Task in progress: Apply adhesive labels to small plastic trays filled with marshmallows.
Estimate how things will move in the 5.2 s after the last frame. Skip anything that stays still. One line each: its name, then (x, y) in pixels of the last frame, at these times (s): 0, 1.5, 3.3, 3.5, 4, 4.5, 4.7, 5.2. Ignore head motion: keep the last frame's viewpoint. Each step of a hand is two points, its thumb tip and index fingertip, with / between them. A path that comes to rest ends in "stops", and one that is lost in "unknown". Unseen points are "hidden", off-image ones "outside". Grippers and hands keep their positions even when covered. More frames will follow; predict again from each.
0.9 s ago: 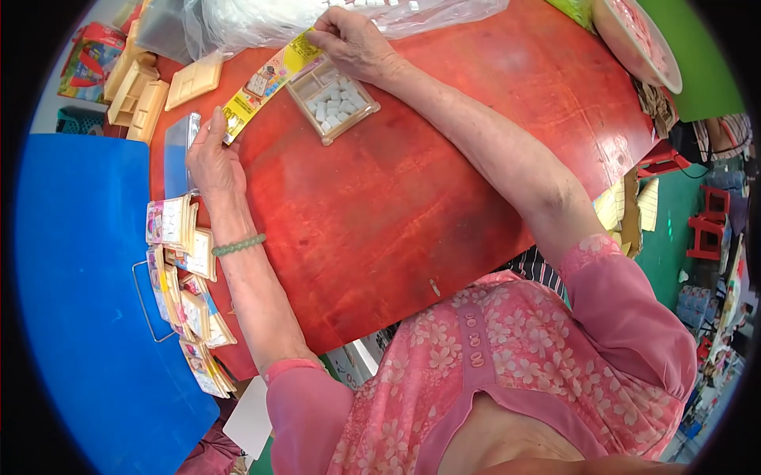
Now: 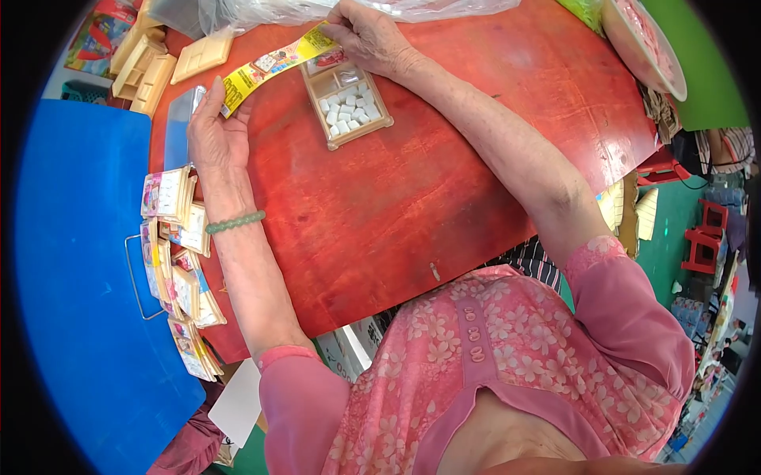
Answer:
yellow printed label strip: (276, 62) (365, 86) (439, 77) (442, 70) (497, 97) (490, 135) stops
beige plastic tray of marshmallows: (344, 97) (459, 141) (502, 166) stops
left hand: (213, 82)/(220, 78) (283, 80)/(294, 73) (371, 79)/(383, 71) (375, 79)/(387, 70) (440, 96)/(447, 86) (454, 127)/(446, 118) (453, 131)/(444, 121) (456, 138)/(449, 125)
right hand: (326, 27)/(337, 26) (420, 69)/(427, 79) (505, 76)/(505, 81) (507, 70)/(508, 77) (554, 98)/(553, 104) (539, 136)/(542, 142) (534, 137)/(540, 144) (539, 139)/(547, 148)

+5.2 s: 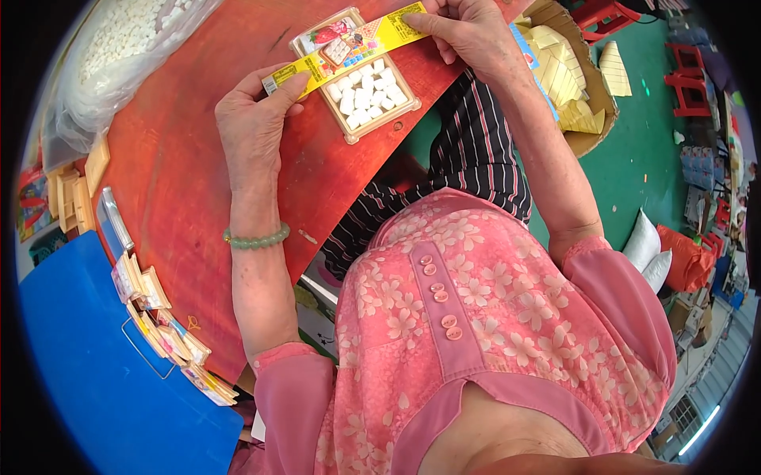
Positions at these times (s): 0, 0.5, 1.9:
yellow printed label strip: (346, 49) (345, 50) (427, 61)
left hand: (301, 74)/(294, 65) (307, 73)/(297, 65) (391, 55)/(374, 48)
right hand: (412, 11)/(433, 16) (407, 12)/(426, 19) (489, 80)/(494, 88)

